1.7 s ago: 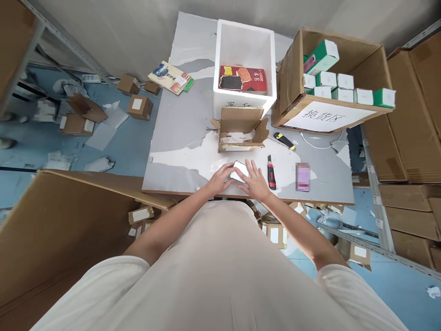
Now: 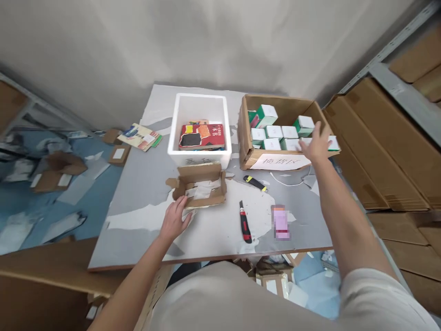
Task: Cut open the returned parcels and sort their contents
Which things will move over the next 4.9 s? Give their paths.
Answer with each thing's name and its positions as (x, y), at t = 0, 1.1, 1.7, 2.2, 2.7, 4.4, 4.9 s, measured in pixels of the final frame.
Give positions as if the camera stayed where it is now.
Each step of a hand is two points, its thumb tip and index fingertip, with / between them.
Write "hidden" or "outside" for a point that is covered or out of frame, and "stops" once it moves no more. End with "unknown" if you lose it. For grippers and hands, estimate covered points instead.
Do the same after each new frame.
small green and white product box: (305, 126) (287, 118) (287, 118) (287, 118) (287, 118) hidden hidden
opened small cardboard box: (201, 188) (197, 223) (266, 265) outside outside hidden hidden
small taped cardboard parcel: hidden hidden hidden hidden hidden outside (111, 327)
left hand: (190, 213)/(187, 197) (180, 252)/(175, 224) (242, 279)/(238, 259) unknown
right hand: (300, 140)/(318, 124) (201, 261)/(216, 234) (274, 317)/(299, 304) outside outside (112, 307)/(116, 302) (127, 313)/(128, 308)

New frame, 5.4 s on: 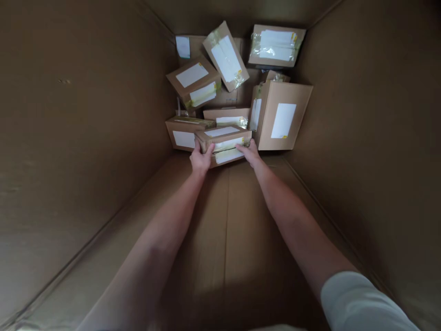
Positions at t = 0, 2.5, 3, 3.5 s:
small taped cardboard parcel: (185, 134) (192, 135) (207, 137) (330, 281)

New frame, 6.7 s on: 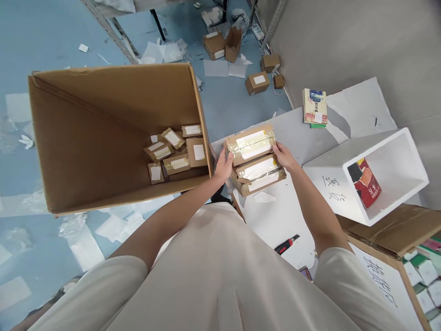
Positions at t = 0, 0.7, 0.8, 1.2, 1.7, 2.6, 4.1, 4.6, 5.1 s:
larger taped cardboard parcel: (196, 152) (194, 152) (197, 154) (208, 159) (181, 157) (238, 245) (276, 208) (272, 211) (269, 209)
left hand: (231, 153)/(227, 146) (176, 161)/(178, 163) (180, 162)/(183, 165) (190, 162)/(192, 165) (161, 161)/(163, 162) (207, 253)/(225, 226) (268, 220)/(268, 210) (284, 211)/(273, 208) (255, 213)/(262, 202)
right hand: (272, 146)/(269, 141) (166, 141)/(171, 137) (172, 144)/(177, 138) (179, 146)/(187, 139) (173, 140)/(178, 138) outside/(242, 329) (287, 258)/(289, 253) (303, 260)/(293, 252) (279, 263)/(283, 256)

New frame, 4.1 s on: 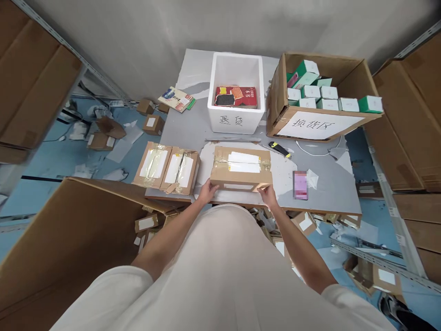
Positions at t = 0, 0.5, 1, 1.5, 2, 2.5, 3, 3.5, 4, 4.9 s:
left hand: (220, 184)/(218, 179) (218, 168)/(217, 174) (213, 191)/(212, 180) (218, 181)/(216, 178) (221, 171)/(215, 169) (206, 174)/(209, 169) (216, 182)/(215, 180) (215, 164)/(213, 173) (206, 181)/(208, 175) (216, 165)/(213, 171)
right hand: (258, 186)/(262, 181) (262, 175)/(262, 177) (263, 194)/(265, 187) (259, 186)/(261, 182) (263, 168)/(263, 176) (268, 180)/(266, 173) (256, 186)/(257, 179) (261, 169)/(259, 176) (268, 185)/(264, 180) (262, 166)/(262, 175)

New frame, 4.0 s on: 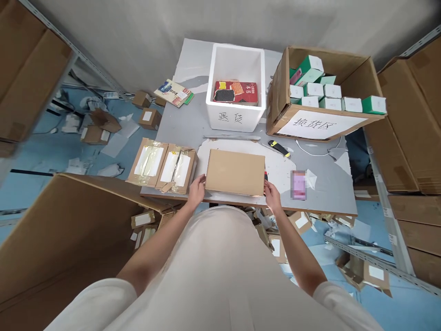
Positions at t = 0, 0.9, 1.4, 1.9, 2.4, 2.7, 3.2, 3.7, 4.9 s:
red and black utility knife: (266, 176) (266, 176) (266, 179) (260, 153) (228, 167) (230, 167) (279, 173) (277, 181) (276, 184)
left hand: (203, 181)/(205, 174) (213, 165)/(210, 170) (220, 174)/(205, 161) (224, 186)/(226, 177) (224, 186)/(225, 177) (225, 186)/(225, 177) (224, 186)/(224, 176) (238, 189)/(235, 157) (237, 187)/(235, 155)
right hand: (266, 186)/(262, 180) (260, 166)/(260, 176) (260, 185)/(266, 177) (261, 165)/(262, 149) (238, 169)/(221, 165) (240, 169)/(223, 166) (297, 178)/(276, 172) (280, 186)/(279, 176) (278, 189)/(272, 177)

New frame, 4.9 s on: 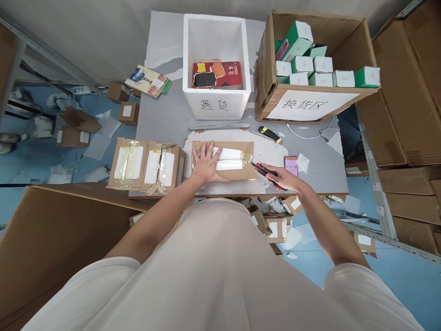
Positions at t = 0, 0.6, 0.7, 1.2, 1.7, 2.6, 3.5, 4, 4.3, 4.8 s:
larger taped cardboard parcel: (224, 161) (224, 161) (226, 163) (227, 159) (227, 156) (231, 152) (225, 160) stops
red and black utility knife: (267, 175) (276, 194) (285, 198) (266, 166) (253, 155) (270, 159) (271, 171) (266, 165) (269, 177) (262, 172)
left hand: (227, 181)/(222, 148) (229, 178)/(225, 151) (231, 175)/(226, 150) (195, 149)/(198, 145) (209, 178)/(205, 177) (201, 145)/(199, 143) (228, 178)/(216, 151) (228, 177)/(216, 150) (229, 178)/(215, 150) (211, 183)/(194, 167)
right hand: (269, 180)/(263, 167) (278, 198)/(276, 198) (285, 200)/(285, 201) (264, 166)/(261, 165) (250, 156)/(248, 154) (268, 160)/(268, 160) (269, 175)/(268, 161) (273, 175)/(265, 162) (275, 185)/(267, 171) (252, 179)/(258, 172)

